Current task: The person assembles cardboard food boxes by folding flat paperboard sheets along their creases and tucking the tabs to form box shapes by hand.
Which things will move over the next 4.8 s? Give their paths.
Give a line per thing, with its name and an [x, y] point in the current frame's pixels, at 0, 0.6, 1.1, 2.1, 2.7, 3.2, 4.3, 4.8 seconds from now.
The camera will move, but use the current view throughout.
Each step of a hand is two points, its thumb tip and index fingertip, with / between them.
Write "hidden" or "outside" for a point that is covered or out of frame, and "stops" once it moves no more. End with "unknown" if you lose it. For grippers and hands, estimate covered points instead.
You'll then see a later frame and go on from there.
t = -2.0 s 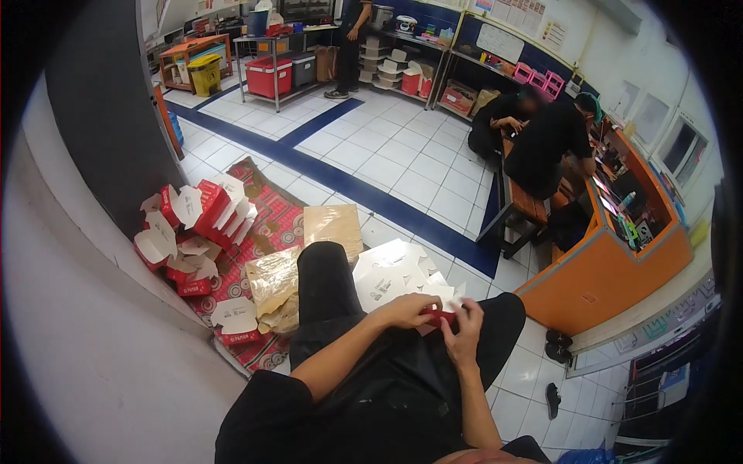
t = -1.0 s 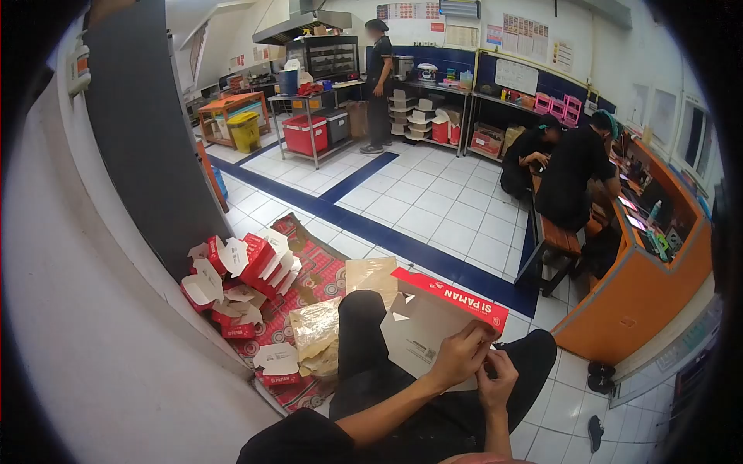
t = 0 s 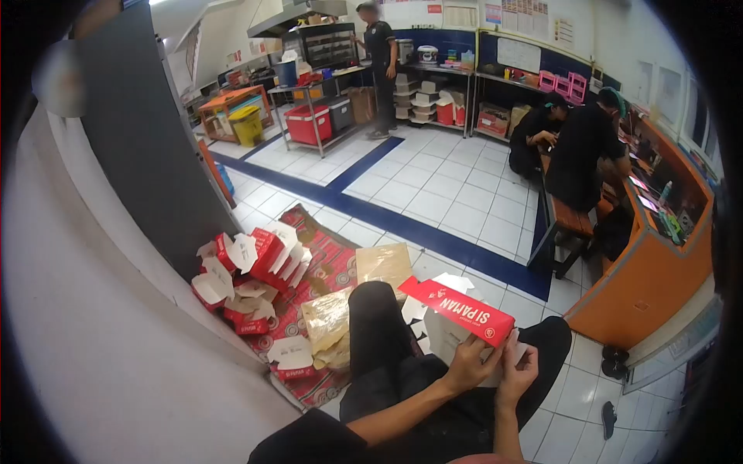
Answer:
red and white cardboard food box: [460, 321] [449, 319] [455, 328] [473, 319] [482, 324] [440, 338] [441, 341] [448, 355]
left hand: [505, 349]/[507, 330] [491, 343]/[490, 335] [503, 351]/[505, 335] [502, 360]/[508, 330] [495, 372]/[504, 333] [498, 350]/[497, 338] [488, 374]/[493, 358] [489, 378]/[495, 359]
right hand: [506, 349]/[514, 346] [495, 365]/[495, 354] [504, 353]/[506, 348] [494, 357]/[513, 340] [510, 351]/[520, 337] [506, 348]/[508, 344] [506, 354]/[503, 348] [507, 360]/[507, 344]

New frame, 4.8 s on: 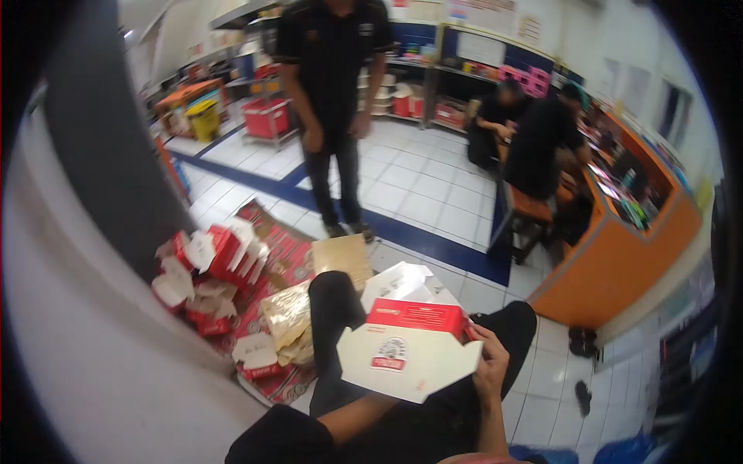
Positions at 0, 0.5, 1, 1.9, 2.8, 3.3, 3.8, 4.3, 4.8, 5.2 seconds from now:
red and white cardboard food box: [411, 342] [442, 307] [471, 336] [466, 332] [456, 339] [483, 325] [187, 236] [182, 287] stops
red and white cardboard food box: [406, 283] [406, 283] [406, 283] [406, 283] [406, 283] [406, 283] [406, 283] [419, 306] [420, 309] [419, 301]
left hand: [455, 364]/[459, 344] [462, 354]/[473, 324] [444, 357]/[458, 346] [443, 336]/[443, 331] [442, 340]/[441, 336] [430, 336]/[434, 329] [183, 231]/[171, 213] [409, 322]/[421, 298] [412, 356]/[426, 339] [425, 345]/[426, 339]
right hand: [472, 344]/[470, 329] [464, 339]/[466, 335] [476, 341]/[473, 336] [464, 342]/[469, 331] [457, 344]/[457, 339] [503, 335]/[489, 326] [481, 332]/[472, 326] [472, 335]/[466, 332] [471, 336]/[465, 333] [466, 338]/[460, 334]

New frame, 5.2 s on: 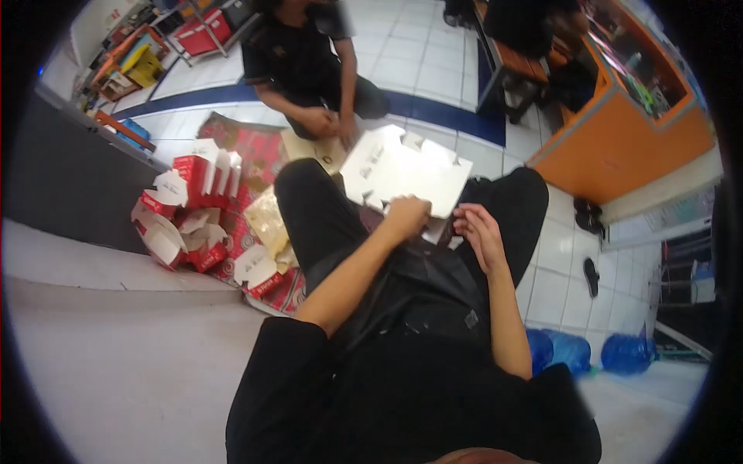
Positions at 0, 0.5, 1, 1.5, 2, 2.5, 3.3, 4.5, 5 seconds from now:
red and white cardboard food box: [405, 174] [405, 175] [412, 182] [433, 144] [420, 191] [416, 201] [398, 103] [393, 88] [374, 93]
left hand: [422, 224]/[422, 217] [425, 209]/[422, 207] [416, 192]/[419, 185] [428, 190]/[437, 186] [443, 209]/[448, 204] [439, 208]/[444, 202] [419, 89]/[426, 87] [441, 116]/[446, 101] [424, 83]/[418, 70]
right hand: [468, 215]/[460, 210] [439, 214]/[439, 198] [465, 195]/[462, 195] [465, 217]/[464, 210] [459, 229]/[456, 220] [460, 215]/[465, 209] [434, 96]/[432, 91] [447, 94]/[445, 89] [427, 98]/[428, 84]

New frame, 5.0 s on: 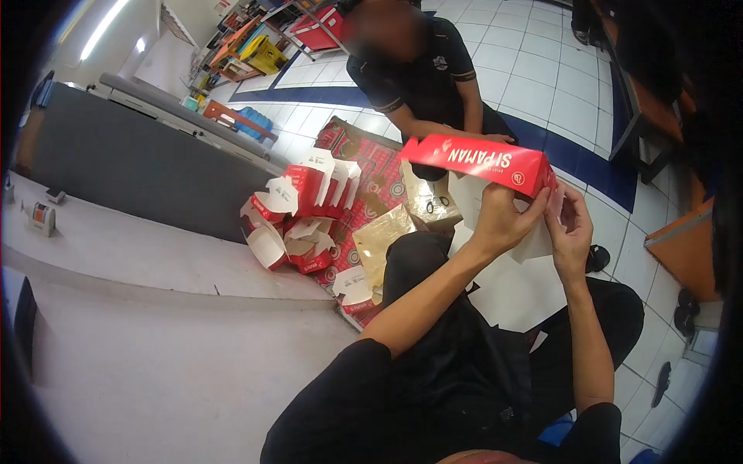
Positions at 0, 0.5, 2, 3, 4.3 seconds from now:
red and white cardboard food box: [485, 183] [483, 189] [489, 198] [498, 201] [535, 190]
left hand: [546, 192]/[542, 170] [530, 178]/[522, 157] [542, 200]/[539, 177] [550, 217]/[547, 197] [522, 232]/[531, 206]
right hand: [548, 204]/[553, 182] [547, 217]/[539, 200] [544, 218]/[542, 204] [545, 220]/[551, 190] [576, 215]/[584, 181]

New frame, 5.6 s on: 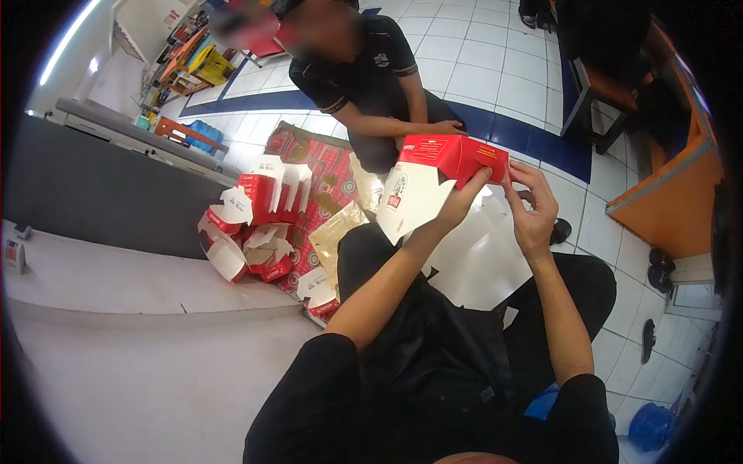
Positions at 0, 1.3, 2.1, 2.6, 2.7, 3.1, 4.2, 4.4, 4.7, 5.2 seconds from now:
red and white cardboard food box: [441, 176] [480, 177] [491, 162] [488, 163] [489, 163] [479, 180] [485, 158] [431, 142] [204, 202] [229, 255]
left hand: [484, 172]/[485, 158] [492, 207]/[496, 185] [471, 177]/[470, 160] [478, 173]/[470, 169] [477, 171]/[468, 167] [481, 180]/[472, 177] [480, 213]/[476, 161] [429, 213]/[438, 177] [217, 241]/[207, 208] [479, 254]/[472, 212]
right hand: [508, 183]/[509, 170] [519, 181]/[509, 165] [533, 169]/[527, 163] [531, 175]/[525, 171] [533, 175]/[528, 171] [493, 198]/[489, 183] [493, 198]/[500, 158] [512, 188]/[511, 157] [508, 188]/[503, 165] [494, 192]/[487, 181]

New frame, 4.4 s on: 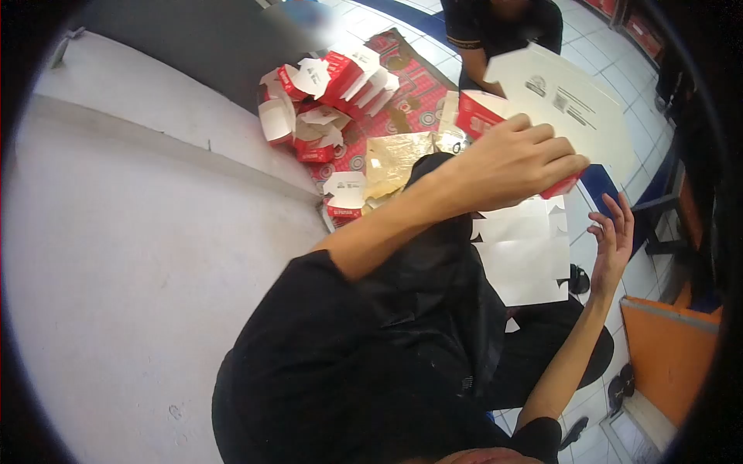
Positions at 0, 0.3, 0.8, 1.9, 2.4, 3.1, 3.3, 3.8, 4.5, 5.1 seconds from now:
red and white cardboard food box: [540, 130] [287, 55] [282, 116] stops
red and white cardboard food box: [522, 249] [522, 249] [522, 249] [531, 227] [547, 220] [556, 201] [559, 191] [542, 174] [534, 126] [514, 168]
left hand: [548, 185]/[581, 161] [303, 82]/[318, 41] [535, 252]/[551, 212] [516, 287]/[515, 281] [549, 245]/[542, 241] [549, 270]/[563, 250] [559, 263]/[563, 216] [568, 205]/[567, 180] [571, 204]/[570, 176] [562, 214]/[565, 201]
right hand: [607, 218]/[617, 194] [602, 216]/[605, 195] [585, 210]/[582, 197] [586, 231]/[584, 227] [626, 234]/[636, 210] [588, 232]/[595, 207] [591, 240]/[597, 210] [594, 225]/[599, 218] [576, 224]/[585, 210] [579, 230]/[587, 215]

